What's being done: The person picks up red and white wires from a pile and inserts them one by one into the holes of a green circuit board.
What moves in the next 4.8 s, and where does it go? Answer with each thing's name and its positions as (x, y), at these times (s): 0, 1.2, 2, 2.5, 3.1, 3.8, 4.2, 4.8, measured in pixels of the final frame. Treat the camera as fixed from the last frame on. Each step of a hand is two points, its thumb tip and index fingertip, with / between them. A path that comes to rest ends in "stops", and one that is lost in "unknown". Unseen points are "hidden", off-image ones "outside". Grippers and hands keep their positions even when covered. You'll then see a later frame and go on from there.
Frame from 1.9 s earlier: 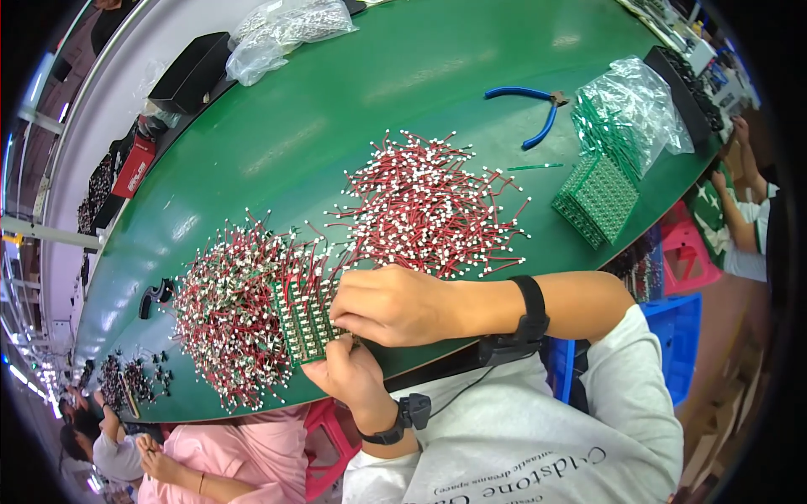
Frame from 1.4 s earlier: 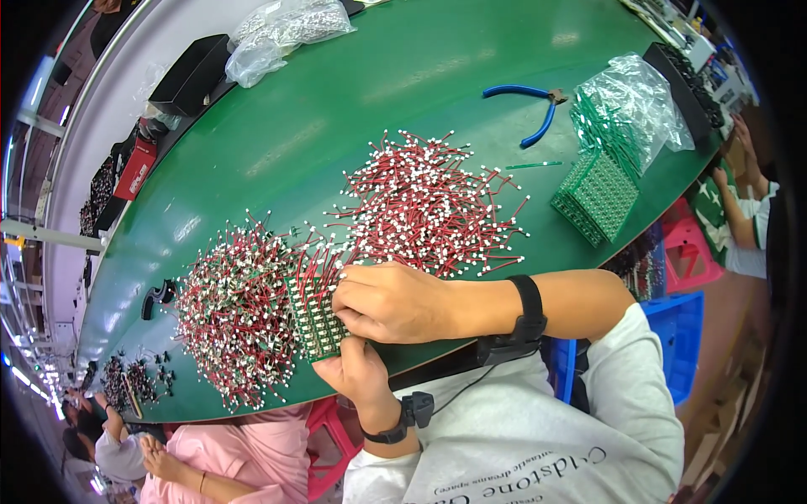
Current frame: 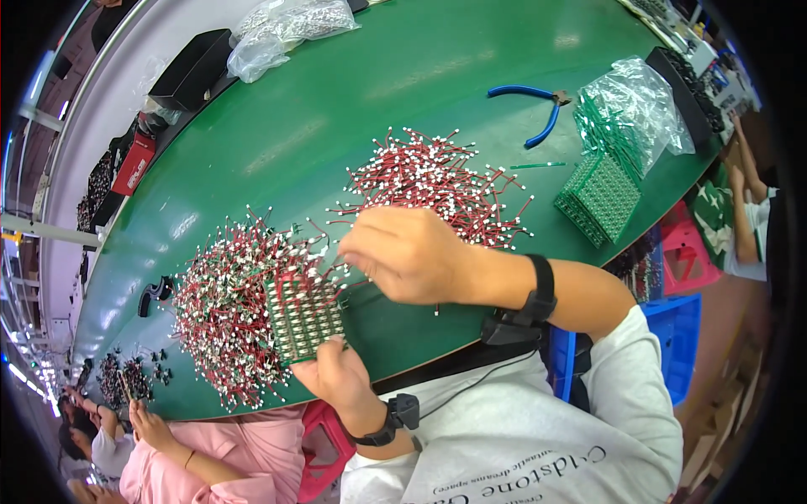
green circuit board panel with wires: (306, 318) (307, 317) (323, 309) (324, 314) (289, 327) (296, 324) (305, 315) (314, 308)
red wire with white connectors: hidden hidden hidden hidden hidden (365, 268) (358, 285) hidden
left hand: (338, 338)/(302, 302) (338, 340)/(296, 295) (361, 324)/(325, 288) (358, 331)/(331, 298) (322, 349)/(277, 311) (327, 340)/(288, 308) (335, 331)/(298, 296) (355, 327)/(321, 289)
right hand: (353, 266)/(355, 256) (351, 310)/(346, 302) (357, 308)/(363, 296) (358, 307)/(357, 294) (379, 284)/(370, 274) (363, 282)/(356, 278) (358, 292)/(354, 288) (356, 308)/(362, 301)

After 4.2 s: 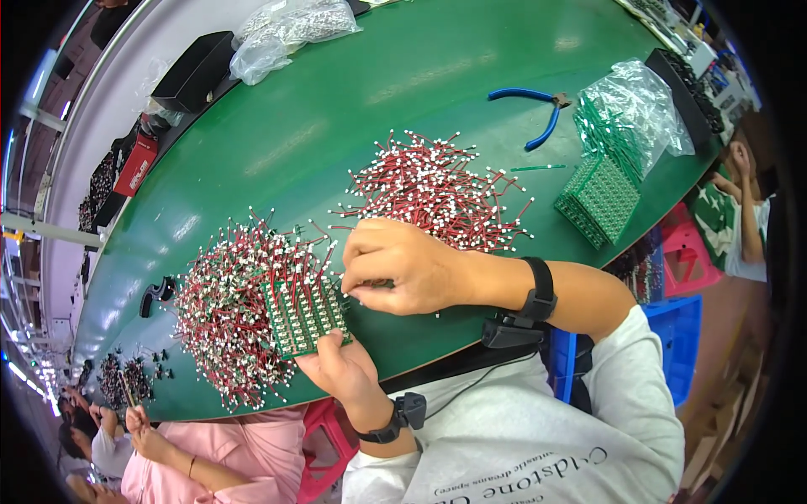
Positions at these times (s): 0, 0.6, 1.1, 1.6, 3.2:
green circuit board panel with wires: (306, 316) (315, 309) (324, 311) (322, 319) (320, 309)
left hand: (337, 332)/(300, 298) (356, 328)/(322, 291) (359, 328)/(332, 293) (358, 336)/(327, 301) (351, 322)/(332, 298)
right hand: (359, 293)/(355, 289) (357, 309)/(363, 303) (357, 317)/(368, 307) (362, 316)/(363, 307) (359, 324)/(344, 312)

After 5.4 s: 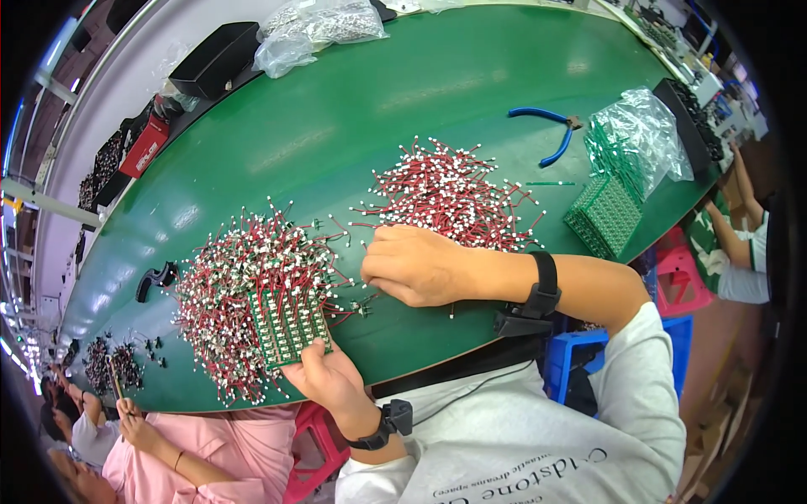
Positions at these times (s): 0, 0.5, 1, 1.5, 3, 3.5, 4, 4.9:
green circuit board panel with wires: (290, 326) (318, 303) (349, 289) (357, 287) (354, 293) (333, 300) (302, 314) (328, 296)
left hand: (320, 342)/(281, 310) (349, 324)/(313, 289) (380, 303)/(365, 279) (391, 301)/(381, 282) (382, 308)/(380, 288) (358, 317)/(335, 288) (330, 330)/(299, 302) (356, 315)/(336, 285)
right hand: (381, 283)/(378, 279) (396, 255)/(390, 247) (389, 298)/(394, 290) (394, 303)/(406, 295) (396, 302)/(394, 292) (390, 295)/(391, 284) (389, 297)/(383, 291) (387, 310)/(375, 301)

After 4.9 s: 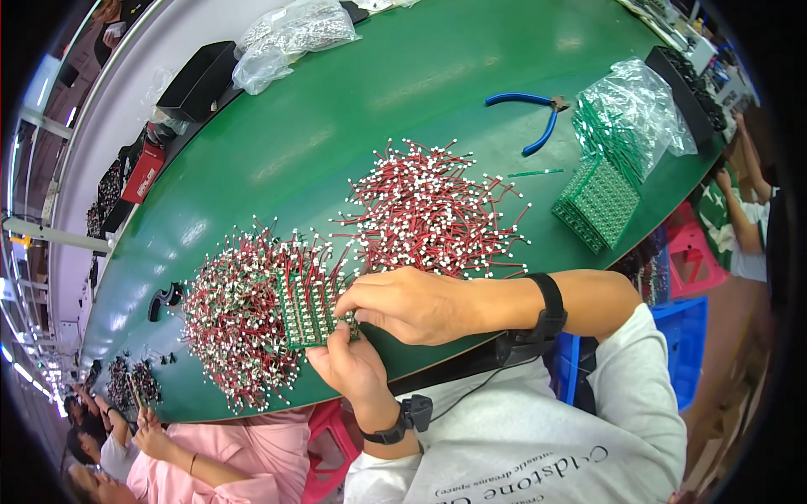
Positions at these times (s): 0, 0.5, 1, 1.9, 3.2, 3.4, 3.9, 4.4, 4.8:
green circuit board panel with wires: (313, 309) (330, 303) (337, 308) (339, 304) (326, 307) (279, 332) (306, 317) (323, 306) (331, 305)
left hand: (341, 326)/(320, 298) (365, 316)/(352, 296) (358, 314)/(355, 298) (364, 313)/(350, 291) (352, 326)/(324, 297) (307, 347)/(274, 322) (325, 339)/(288, 307) (355, 329)/(323, 292) (371, 326)/(339, 291)
right hand: (363, 322)/(350, 314) (365, 326)/(359, 316) (368, 322)/(365, 313) (369, 319)/(366, 310) (362, 312)/(369, 301) (385, 327)/(382, 314) (367, 311)/(364, 303) (362, 318)/(361, 307) (371, 317)/(375, 304)

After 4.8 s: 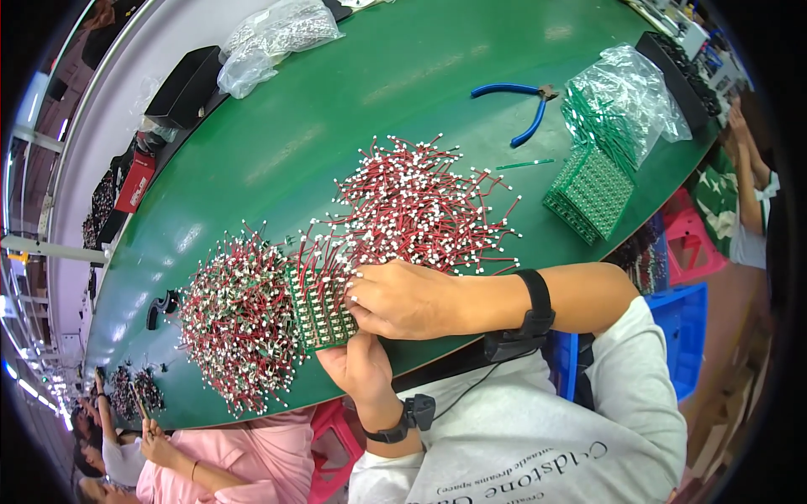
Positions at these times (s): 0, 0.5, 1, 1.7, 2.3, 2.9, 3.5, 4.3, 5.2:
green circuit board panel with wires: (323, 306) (325, 307) (317, 311) (289, 320) (319, 298) (328, 298) (328, 300) (285, 327) (301, 319)
red wire with white connectors: hidden hidden hidden hidden hidden hidden hidden (347, 282) (353, 254)
left hand: (363, 326)/(331, 292) (366, 332)/(332, 293) (352, 335)/(315, 298) (318, 345)/(270, 313) (355, 314)/(320, 291) (362, 311)/(349, 297) (361, 321)/(342, 296) (316, 352)/(270, 309) (339, 330)/(287, 295)
right hand: (363, 317)/(366, 304) (370, 314)/(364, 300) (359, 306)/(356, 293) (360, 290)/(354, 281) (354, 320)/(352, 308) (362, 317)/(368, 308) (351, 313)/(361, 302) (352, 273)/(350, 267) (349, 263)/(340, 256)

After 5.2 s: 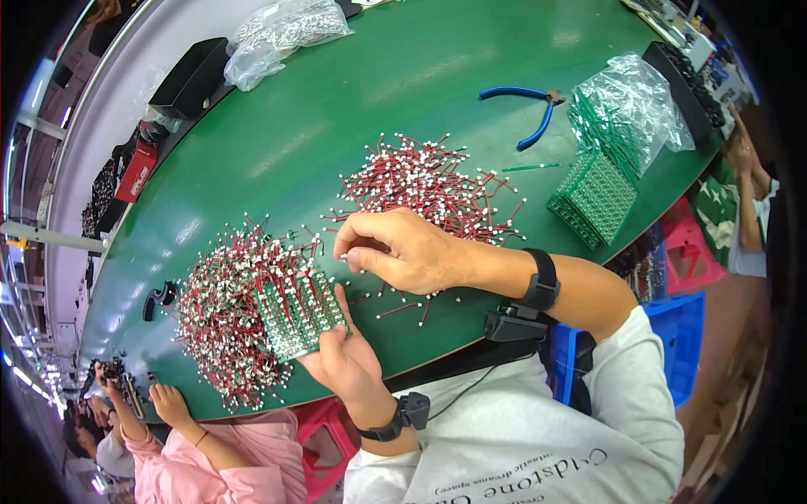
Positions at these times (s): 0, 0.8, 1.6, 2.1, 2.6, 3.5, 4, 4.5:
green circuit board panel with wires: (301, 315) (306, 309) (321, 301) (324, 299) (320, 293) (333, 298) stops
left hand: (340, 327)/(288, 291) (358, 324)/(304, 284) (356, 314)/(308, 285) (356, 310)/(309, 281) (353, 322)/(335, 286) (366, 312)/(314, 276) (359, 306)/(317, 276) (365, 311)/(314, 276)
right hand: (353, 260)/(343, 253) (357, 309)/(357, 301) (357, 329)/(361, 318) (354, 319)/(357, 310) (351, 302)/(344, 293) (349, 291)/(355, 285) (349, 299)/(363, 293) (362, 296)/(369, 290)

